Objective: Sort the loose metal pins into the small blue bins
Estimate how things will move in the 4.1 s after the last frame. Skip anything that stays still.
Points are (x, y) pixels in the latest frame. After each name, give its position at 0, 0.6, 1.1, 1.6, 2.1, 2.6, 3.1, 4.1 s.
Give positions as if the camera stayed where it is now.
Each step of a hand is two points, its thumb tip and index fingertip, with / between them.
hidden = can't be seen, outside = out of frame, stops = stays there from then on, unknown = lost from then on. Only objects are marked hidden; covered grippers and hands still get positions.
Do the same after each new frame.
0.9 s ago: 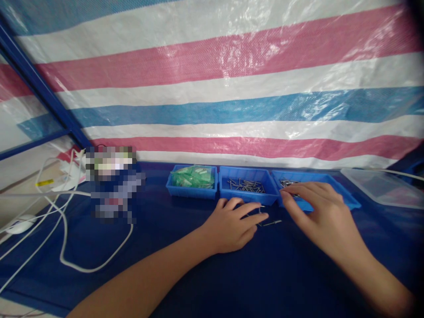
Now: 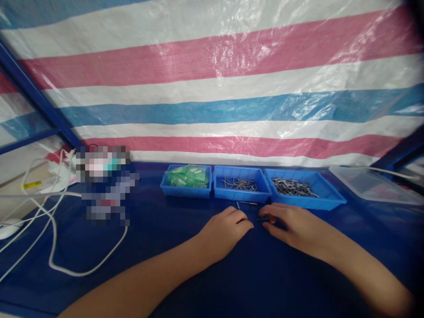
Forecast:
metal pin: (264, 218) (245, 211) (248, 211) (244, 214) (245, 209) hidden hidden hidden
left hand: (247, 231)/(252, 229) (243, 214)/(247, 209) (246, 215)/(250, 223) (251, 224)/(246, 231) (240, 206)/(241, 218) (269, 256)/(271, 228) (255, 233)/(257, 225) (245, 216)/(244, 218)
right hand: (267, 223)/(259, 221) (249, 220)/(242, 216) (252, 213)/(250, 213) (248, 215)/(247, 219) (249, 213)/(246, 216) (293, 185)/(296, 185) (263, 214)/(255, 212) (257, 216)/(256, 221)

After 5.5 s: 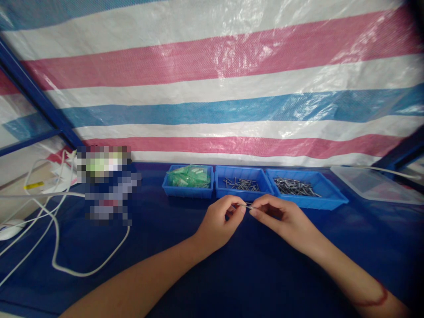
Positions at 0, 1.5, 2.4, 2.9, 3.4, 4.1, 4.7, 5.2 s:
metal pin: (249, 208) (244, 209) (244, 206) (261, 195) hidden hidden hidden hidden
left hand: (244, 210)/(246, 209) (244, 206)/(239, 202) (244, 204)/(243, 204) (241, 205)/(240, 202) (243, 217)/(250, 206) (242, 215)/(247, 208) (243, 212)/(244, 209) (244, 214)/(247, 205)
right hand: (252, 213)/(250, 212) (250, 214)/(246, 214) (247, 211)/(242, 212) (265, 197)/(265, 200) (289, 189)/(285, 189) (255, 211)/(251, 209) (255, 211)/(255, 214) (254, 208)/(250, 211)

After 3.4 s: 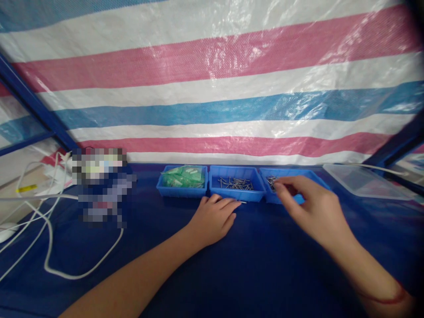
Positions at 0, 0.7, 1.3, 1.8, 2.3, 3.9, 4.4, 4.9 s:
left hand: (236, 216)/(242, 205) (234, 215)/(240, 207) (235, 211)/(237, 208) (237, 213)/(239, 204) (236, 206)/(235, 206) (238, 220)/(244, 210) (259, 249)/(274, 254) (227, 235)/(229, 212)
right hand: (278, 188)/(275, 188) (247, 210)/(244, 208) (247, 210)/(248, 214) (247, 208)/(243, 211) (239, 211)/(236, 210) (222, 246)/(226, 252) unknown

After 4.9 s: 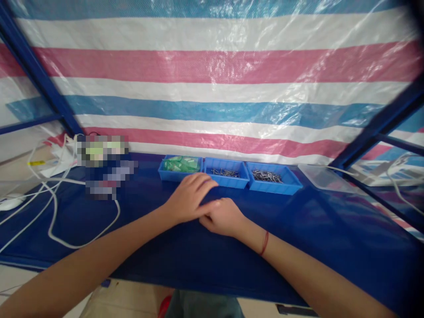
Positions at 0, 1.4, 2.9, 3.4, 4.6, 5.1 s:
blue plastic bin: (180, 168) (189, 205) (254, 194) (280, 195) (177, 161) (182, 166)
bunch of green plastic packets: (182, 164) (188, 203) (225, 200) (232, 208) (229, 212) (229, 212)
left hand: (216, 203)/(218, 187) (184, 222)/(185, 191) (222, 208)/(220, 192) (223, 214)/(231, 204) (166, 176)/(170, 170) (171, 172)/(176, 171)

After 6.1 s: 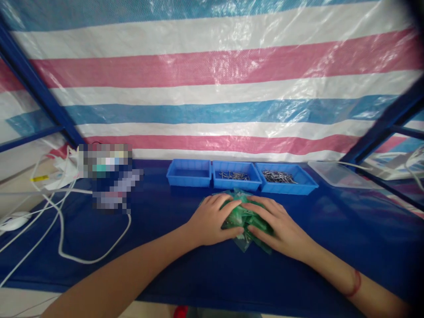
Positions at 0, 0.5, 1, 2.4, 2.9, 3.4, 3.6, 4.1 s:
blue plastic bin: (236, 175) (236, 175) (236, 175) (236, 164) (247, 177) (265, 198) (253, 195) (239, 198)
bunch of green plastic packets: (240, 218) (247, 218) (246, 219) (250, 213) (238, 207) stops
small heap of metal pins: (234, 176) (234, 176) (234, 176) (235, 164) (244, 181) (257, 207) hidden hidden
left hand: (244, 234)/(242, 204) (235, 216)/(243, 200) (230, 216)/(243, 212) (228, 218)/(240, 213) (218, 210)/(235, 202) (221, 209)/(236, 201) (224, 212)/(237, 200) (232, 224)/(240, 216)
right hand: (253, 229)/(243, 208) (265, 211)/(255, 202) (257, 219)/(246, 205) (252, 176)/(249, 175) unknown

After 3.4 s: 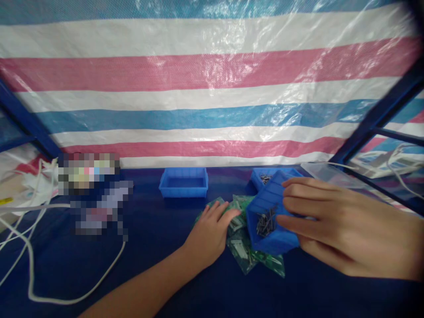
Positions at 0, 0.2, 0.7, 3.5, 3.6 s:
blue plastic bin: (278, 216) (265, 213) (251, 216) hidden (228, 181)
small heap of metal pins: (266, 223) hidden hidden (247, 230) (247, 230)
left hand: (224, 224)/(239, 213) (228, 228)/(241, 213) (238, 241)/(245, 231) (243, 243)/(252, 234) (243, 244)/(252, 235)
right hand: (289, 236)/(283, 237) (262, 242)/(267, 241) (241, 237)/(250, 237) unknown

